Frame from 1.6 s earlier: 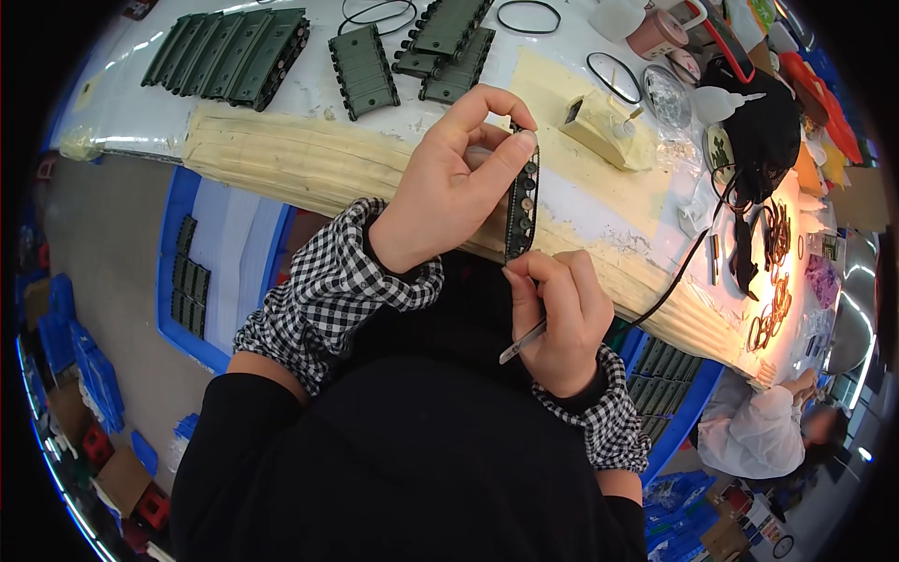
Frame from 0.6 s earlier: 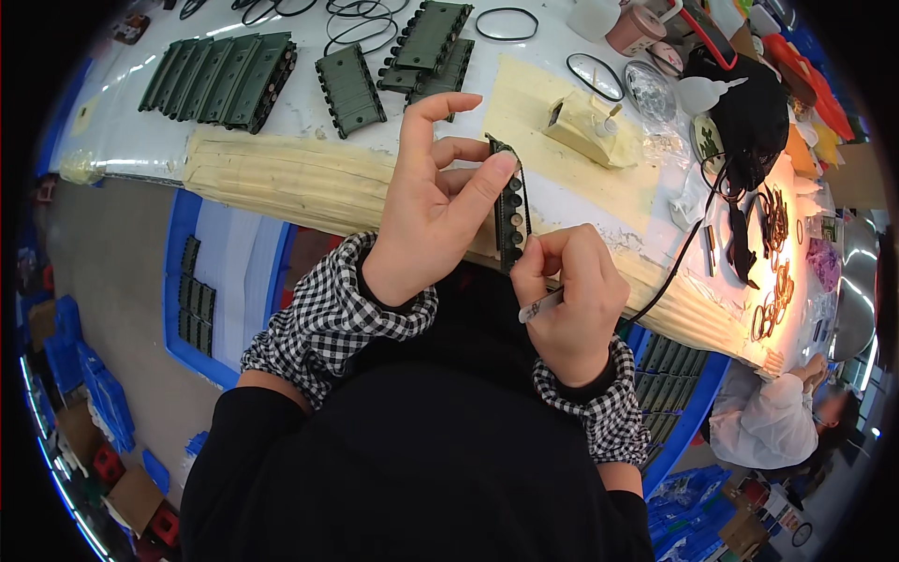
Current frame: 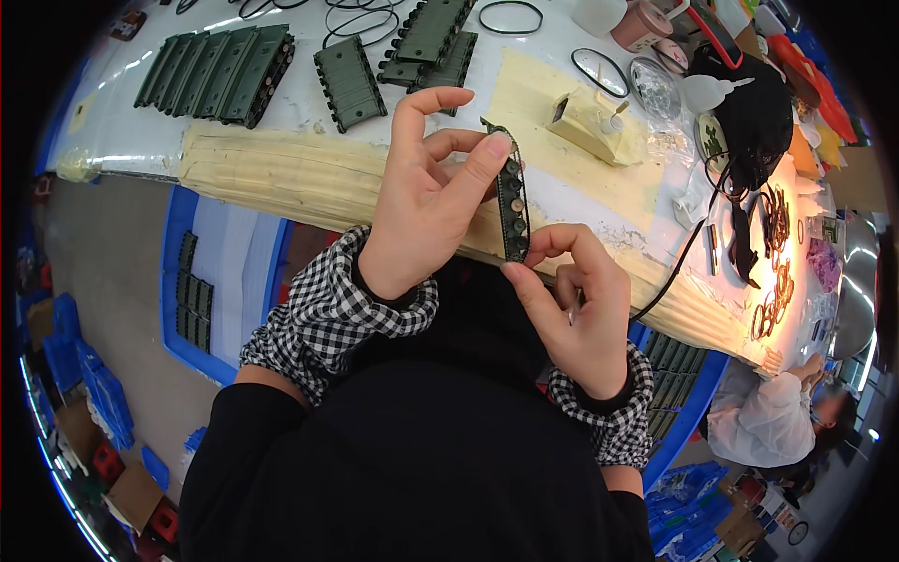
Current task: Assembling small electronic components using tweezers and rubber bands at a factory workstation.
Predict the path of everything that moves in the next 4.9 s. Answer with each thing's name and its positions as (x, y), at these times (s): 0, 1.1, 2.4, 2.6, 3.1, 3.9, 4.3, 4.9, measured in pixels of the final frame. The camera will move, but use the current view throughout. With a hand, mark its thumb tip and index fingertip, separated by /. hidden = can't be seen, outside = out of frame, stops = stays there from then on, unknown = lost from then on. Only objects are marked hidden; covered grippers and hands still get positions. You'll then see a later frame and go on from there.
green toy tank chassis: (511, 195) (517, 209) (514, 166) (516, 171) (510, 176) (509, 180) (508, 173) (517, 182)
metal tweezers: (573, 309) (588, 292) (607, 291) (600, 293) (589, 299) (620, 277) (621, 283) (625, 275)
black rubber track band: (523, 197) (527, 209) (531, 167) (540, 176) (530, 178) (526, 180) (525, 173) (533, 179)
left hand: (493, 142)/(465, 99) (496, 147)/(469, 97) (538, 220)/(493, 124) (533, 228)/(503, 133) (537, 225)/(498, 134) (529, 213)/(511, 148) (526, 205)/(507, 143) (535, 227)/(513, 144)
right hand: (511, 273)/(535, 251) (532, 254)/(535, 268) (543, 256)/(545, 258) (542, 258)/(553, 262) (544, 261)/(557, 261) (541, 258)/(536, 250) (546, 256)/(539, 251) (548, 249)/(546, 244)

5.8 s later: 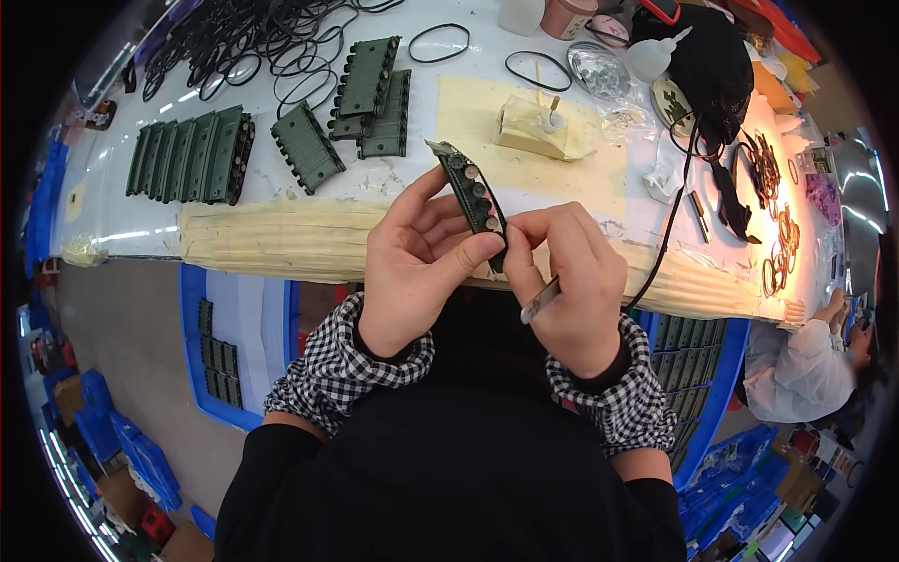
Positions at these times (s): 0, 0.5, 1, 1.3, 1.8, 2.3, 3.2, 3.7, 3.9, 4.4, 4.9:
green toy tank chassis: (475, 201) (479, 211) (488, 222) (485, 217) (479, 210) (474, 202) (507, 292) (506, 258) (509, 262) (511, 269) (499, 273)
metal tweezers: (542, 298) (574, 241) (575, 241) (552, 256) (567, 261) (597, 264) (623, 246) (625, 285) (619, 280) (606, 284) (656, 256)
black rubber track band: (493, 198) (491, 209) (500, 220) (502, 213) (493, 208) (488, 201) (513, 299) (517, 257) (520, 261) (523, 268) (508, 280)
left hand: (493, 239)/(452, 163) (492, 248)/(470, 172) (498, 262)/(480, 179) (493, 252)/(474, 177) (486, 242)/(474, 176) (485, 232)/(467, 170) (503, 293)/(530, 239) (497, 255)/(493, 191) (496, 261)/(494, 198) (511, 269)/(507, 200) (497, 264)/(494, 161)
right hand: (516, 223)/(524, 227) (506, 252)/(502, 265) (510, 254)/(501, 261) (512, 250)/(511, 261) (508, 264)/(512, 274) (514, 249)/(513, 247) (553, 253)/(530, 237) (739, 309)/(600, 242) (588, 276)/(586, 224) (544, 283)/(559, 235) (631, 249)/(608, 217)

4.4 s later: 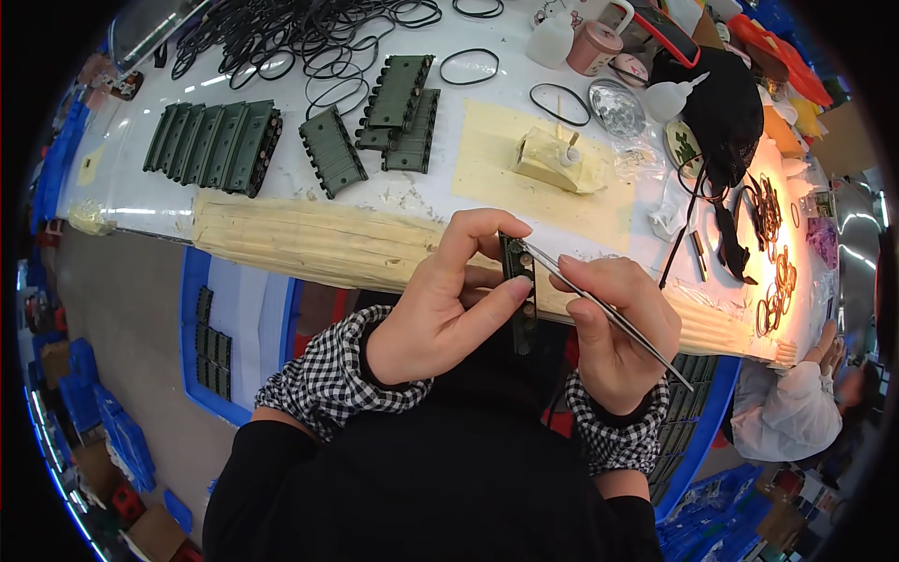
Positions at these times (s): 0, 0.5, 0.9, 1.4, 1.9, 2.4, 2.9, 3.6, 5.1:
green toy tank chassis: (520, 291) (508, 293) (512, 307) (494, 275) (482, 288) (479, 287) (480, 286) (467, 263) (467, 269)
metal tweezers: (608, 312) (656, 289) (592, 283) (580, 280) (562, 292) (555, 292) (551, 293) (547, 336) (576, 282)
black rubber track band: (531, 291) (516, 301) (514, 318) (495, 283) (483, 297) (480, 296) (480, 296) (468, 273) (468, 279)
left hand: (520, 291)/(522, 226) (507, 285)/(514, 188) (495, 302)/(512, 216) (496, 290)/(498, 255) (494, 298)/(484, 275) (484, 297)/(477, 268) (480, 297)/(472, 269) (479, 272)/(460, 254) (468, 277)/(457, 260)
right hand: (551, 306)/(568, 263) (634, 281)/(615, 250) (554, 291)/(543, 273) (540, 277)/(540, 258) (523, 297)/(523, 275) (516, 295)/(517, 274) (511, 299)/(517, 267) (512, 310)/(523, 287) (520, 281)/(520, 265)

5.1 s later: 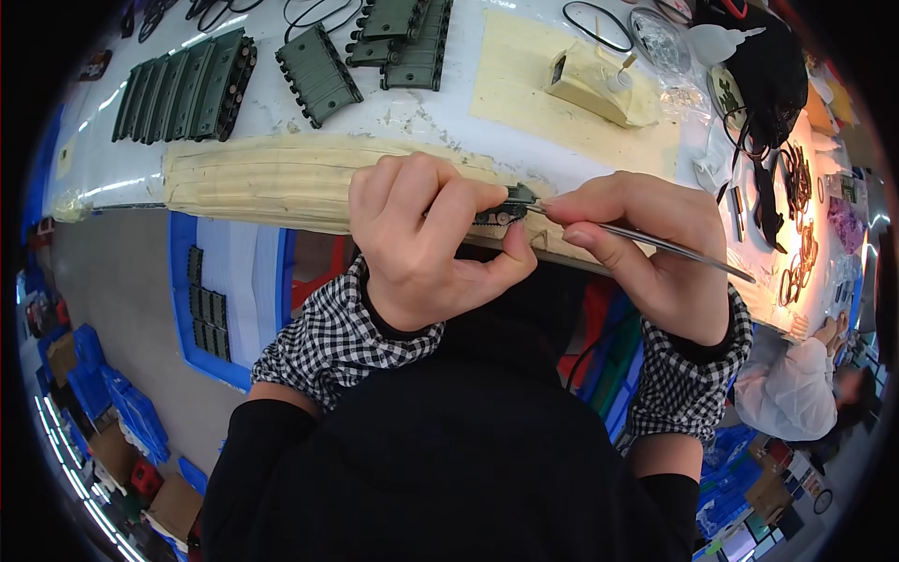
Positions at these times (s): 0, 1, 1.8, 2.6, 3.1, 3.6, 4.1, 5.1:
green toy tank chassis: (496, 209) (529, 109) (540, 115) (543, 119) (544, 121) (546, 114) (571, 162) (520, 119)
metal tweezers: (639, 237) (685, 148) (744, 199) (709, 164) (735, 168) (754, 210) (730, 213) (704, 153)
black rubber track band: (497, 222) (530, 122) (539, 128) (543, 132) (543, 134) (498, 94) (568, 120) (520, 138)
thin wooden glue stick: (627, 65) (639, 78) (659, 105) (617, 109) (662, 84) (657, 115) (647, 135) (658, 87)
left hand: (496, 220)/(485, 199) (534, 131)/(520, 98) (537, 135)/(525, 100) (543, 141)/(533, 105) (545, 142)/(533, 105) (527, 110)/(517, 84) (535, 116)/(554, 123) (517, 144)/(512, 104)
right hand: (570, 230)/(570, 209) (653, 82)/(673, 79) (691, 96)/(696, 100) (660, 93)/(653, 99) (685, 82)/(686, 91) (689, 119)/(710, 129) (655, 132)/(686, 136) (670, 92)/(700, 72)

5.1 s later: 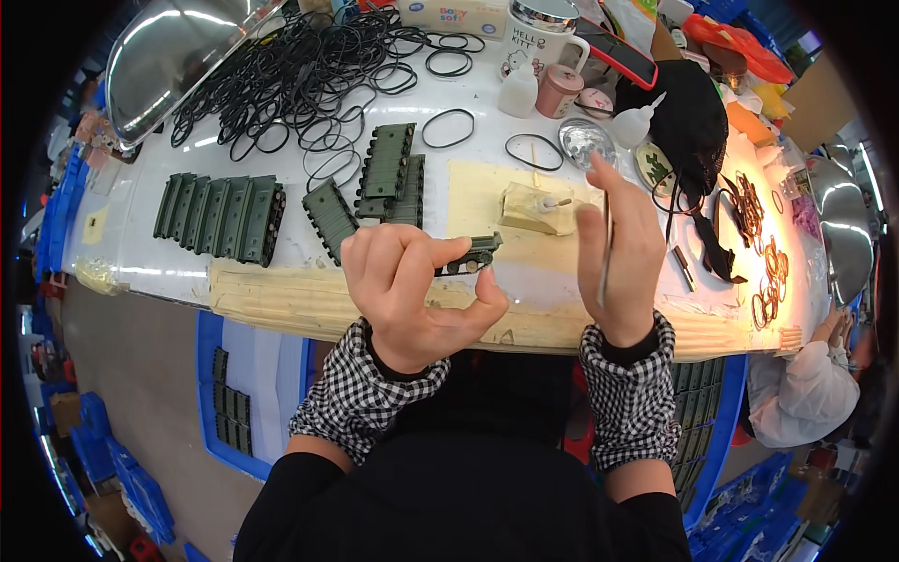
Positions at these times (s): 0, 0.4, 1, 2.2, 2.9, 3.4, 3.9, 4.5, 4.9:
green toy tank chassis: (466, 256) (489, 264) (497, 274) (498, 302) (495, 304) (491, 318) (534, 293) (529, 310) (527, 312)
metal tweezers: (607, 239) (613, 296) (610, 304) (589, 316) (563, 315) (569, 318) (601, 260) (596, 275) (593, 282)
black rubber track band: (468, 268) (489, 278) (495, 287) (497, 310) (495, 315) (491, 327) (515, 275) (515, 281) (513, 285)
left hand: (469, 272)/(458, 249) (486, 279)/(477, 260) (490, 288)/(484, 270) (496, 313)/(487, 297) (491, 317)/(482, 295) (498, 332)/(485, 311) (507, 295)/(519, 267) (503, 293)/(512, 283) (507, 299)/(509, 287)
right hand: (573, 202)/(594, 177) (545, 297)/(555, 268) (541, 298)/(549, 276) (532, 315)/(533, 303) (524, 309)/(534, 293) (525, 318)/(539, 308) (543, 258)/(558, 248) (538, 273)/(553, 263) (533, 283)/(552, 269)

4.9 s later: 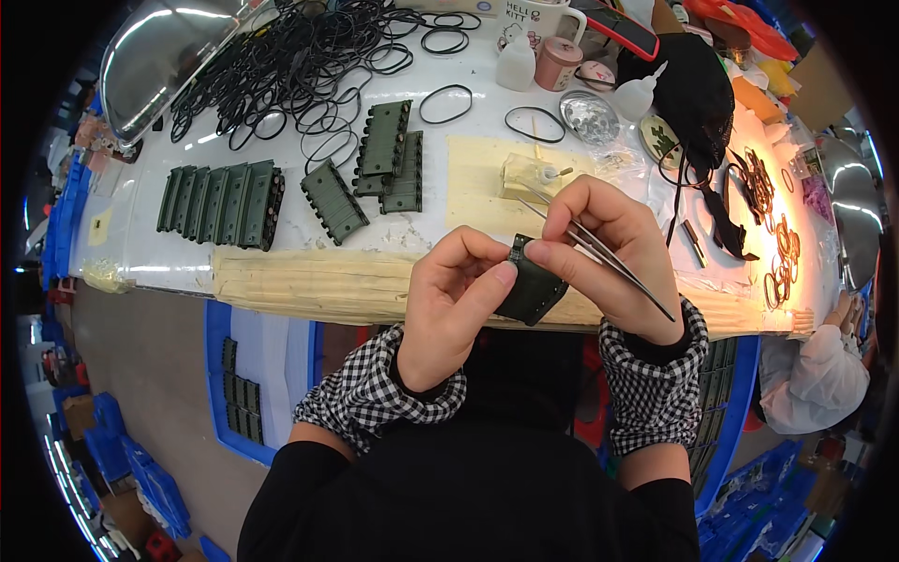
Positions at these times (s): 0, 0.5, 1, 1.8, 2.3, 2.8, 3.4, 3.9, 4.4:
green toy tank chassis: (530, 285) (516, 293) (496, 239) (486, 247) (473, 241) (472, 248) (478, 242) (438, 246) (461, 245)
metal tweezers: (597, 251) (565, 259) (612, 231) (615, 245) (626, 281) (603, 304) (658, 260) (610, 247) (550, 266)
black rubber track band: (514, 257) (500, 268) (496, 247) (486, 254) (476, 249) (475, 256) (480, 247) (439, 250) (437, 251)
left hand: (508, 272)/(510, 260) (500, 285)/(492, 271) (473, 262)/(479, 239) (466, 266)/(468, 242) (463, 266)/(458, 238) (461, 274)/(457, 245) (461, 268)/(463, 237) (453, 254)/(439, 247) (464, 256)/(466, 241)
right hand: (535, 254)/(553, 239) (524, 267)/(543, 253) (568, 226)/(576, 205) (569, 232)/(581, 197) (581, 256)/(583, 221) (555, 267)/(560, 229) (636, 232)/(603, 210) (570, 229)/(566, 207) (497, 264)/(512, 238)

